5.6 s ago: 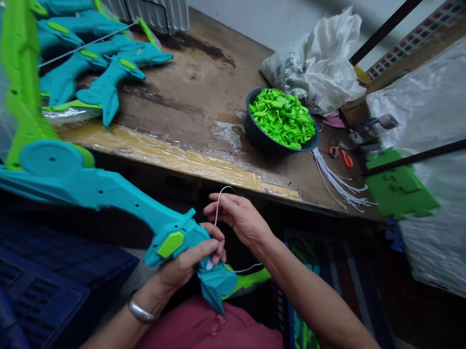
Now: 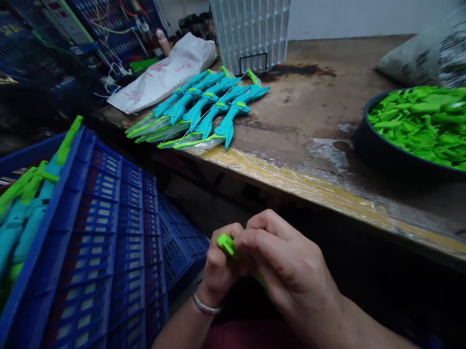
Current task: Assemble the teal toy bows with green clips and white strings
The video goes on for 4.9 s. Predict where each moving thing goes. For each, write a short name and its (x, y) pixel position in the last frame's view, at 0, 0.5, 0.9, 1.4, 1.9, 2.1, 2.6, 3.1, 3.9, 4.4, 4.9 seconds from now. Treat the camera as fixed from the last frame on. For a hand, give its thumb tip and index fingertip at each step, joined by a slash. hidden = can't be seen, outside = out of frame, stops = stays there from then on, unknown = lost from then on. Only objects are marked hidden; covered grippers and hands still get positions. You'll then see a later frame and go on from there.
teal toy bow with green limbs: (244, 264) (277, 289) (286, 291) (218, 256) (222, 251) (229, 245) (256, 273) (279, 286) (291, 287) (295, 291) (286, 287)
white string: hidden hidden (265, 243) (226, 259) (219, 258) (227, 249) hidden hidden (274, 217) (303, 260) (290, 254)
left hand: (217, 249)/(244, 257) (254, 236)/(256, 248) (258, 243)/(257, 250) (252, 259)/(234, 265) (259, 248)/(241, 255) (261, 249)/(250, 243) (262, 233)/(257, 224) (268, 230)/(262, 224) (269, 210)/(264, 216) (270, 217)/(267, 224) (262, 215)/(261, 228)
right hand: (253, 245)/(239, 257) (265, 244)/(263, 254) (276, 238)/(271, 252) (243, 254)/(241, 278) (243, 259)/(229, 271) (249, 251)/(236, 264) (254, 235)/(242, 226) (261, 207)/(253, 218) (283, 222)/(279, 228) (269, 213)/(275, 223) (272, 224)/(268, 233)

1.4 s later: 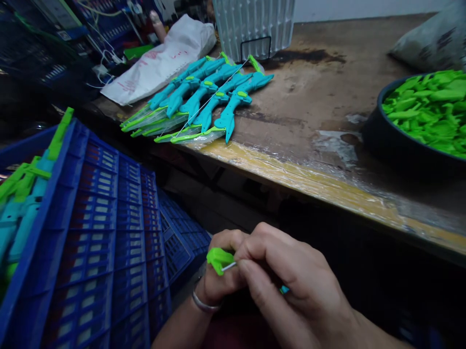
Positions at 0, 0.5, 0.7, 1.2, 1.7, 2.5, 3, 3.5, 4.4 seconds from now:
teal toy bow with green limbs: (220, 260) (224, 253) (231, 246) (260, 275) (285, 290) (299, 293) (304, 299) (294, 292) (299, 293)
white string: (229, 267) (221, 265) (230, 255) hidden hidden (280, 218) (314, 266) (299, 258) (279, 223)
left hand: (257, 265)/(236, 268) (264, 251)/(243, 256) (266, 251)/(254, 243) (266, 233)/(261, 223) (273, 230)/(266, 223) (274, 209)/(268, 215) (276, 218)/(272, 224) (267, 215)/(265, 228) (276, 215)/(273, 225)
right hand: (247, 261)/(246, 288) (247, 265)/(232, 279) (254, 257)/(240, 271) (259, 237)/(245, 228) (268, 208)/(258, 220) (291, 223)/(287, 230) (276, 214)/(282, 223) (278, 226)/(273, 235) (287, 224)/(278, 227)

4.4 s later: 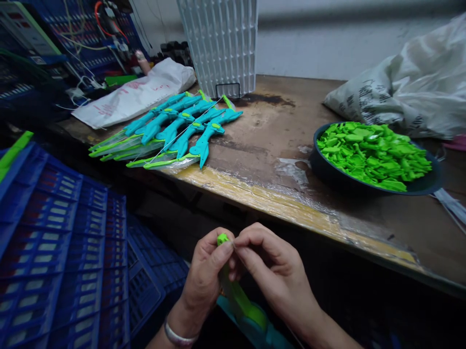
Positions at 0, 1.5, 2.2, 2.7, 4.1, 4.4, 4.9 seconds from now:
white string: (234, 248) (238, 249) (261, 290) (263, 297) (237, 256) (240, 252) (238, 246)
left hand: (233, 240)/(234, 250) (235, 248)/(237, 253) (232, 250)/(237, 257) (232, 248)/(233, 259) (233, 251)/(237, 259) (237, 250)/(241, 255) (239, 243)/(238, 253)
right hand: (242, 248)/(233, 253) (239, 254)/(242, 267) (232, 263)/(247, 263) (237, 262)/(241, 272) (244, 267)/(233, 260) (246, 258)/(241, 258) (242, 252)/(243, 258)

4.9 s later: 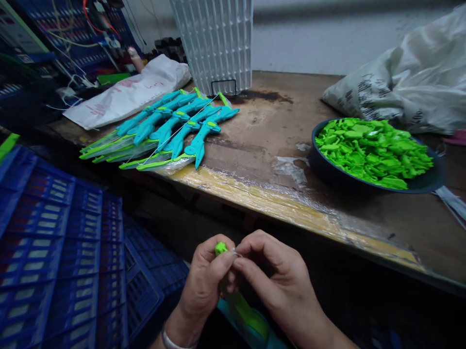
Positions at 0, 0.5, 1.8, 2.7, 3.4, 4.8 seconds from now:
teal toy bow with green limbs: (251, 322) (249, 321) (250, 321) (251, 321) (252, 323) (147, 95)
white string: (233, 252) (233, 256) (236, 261) (241, 254) (219, 290) (137, 13)
left hand: (234, 249)/(234, 258) (234, 246)/(230, 260) (235, 248)/(232, 261) (236, 242)/(233, 259) (234, 246)/(235, 260) outside
right hand: (237, 260)/(238, 266) (243, 263)/(233, 273) (244, 259)/(231, 261) (250, 256)/(247, 264) (242, 257)/(230, 262) (208, 208)/(204, 195)

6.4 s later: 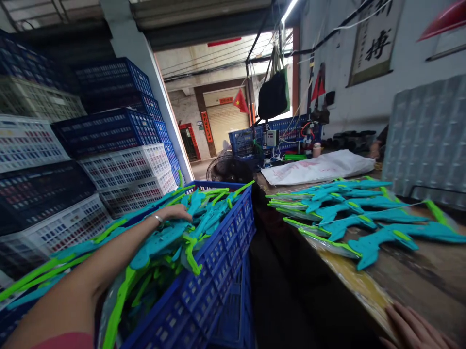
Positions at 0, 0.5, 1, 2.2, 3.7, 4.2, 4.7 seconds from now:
teal toy bow with green limbs: (175, 228) (240, 171) outside outside outside outside outside
left hand: (196, 214)/(193, 214) (256, 157)/(253, 154) outside/(444, 336) outside unknown

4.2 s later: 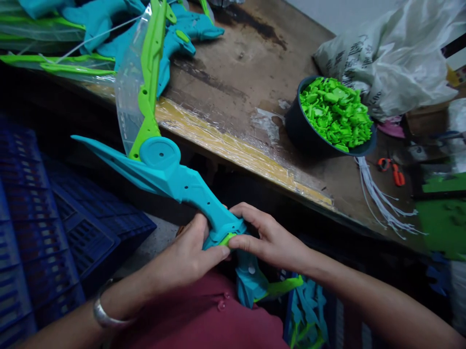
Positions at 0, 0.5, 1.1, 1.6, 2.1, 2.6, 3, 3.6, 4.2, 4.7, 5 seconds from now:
teal toy bow with green limbs: (227, 231) (229, 221) (221, 236) (215, 210) (221, 205) (226, 205) (228, 205) (234, 211) (241, 211) (251, 216) (252, 224)
green plastic clip: (227, 239) (229, 227) (229, 239) hidden hidden hidden hidden hidden hidden hidden (256, 217)
green plastic clip: hidden hidden hidden hidden hidden (234, 212) (229, 211) (236, 216) (240, 216) (248, 222) (248, 230)
right hand: (226, 243)/(224, 226) (229, 227)/(229, 216) (250, 178)/(250, 178) (317, 117)/(313, 116) (341, 115)/(350, 98) (237, 208)/(236, 203) (234, 206)/(230, 205) (233, 215)/(234, 201) (240, 216)/(247, 207) (297, 202)/(297, 195) (369, 196)/(368, 193)

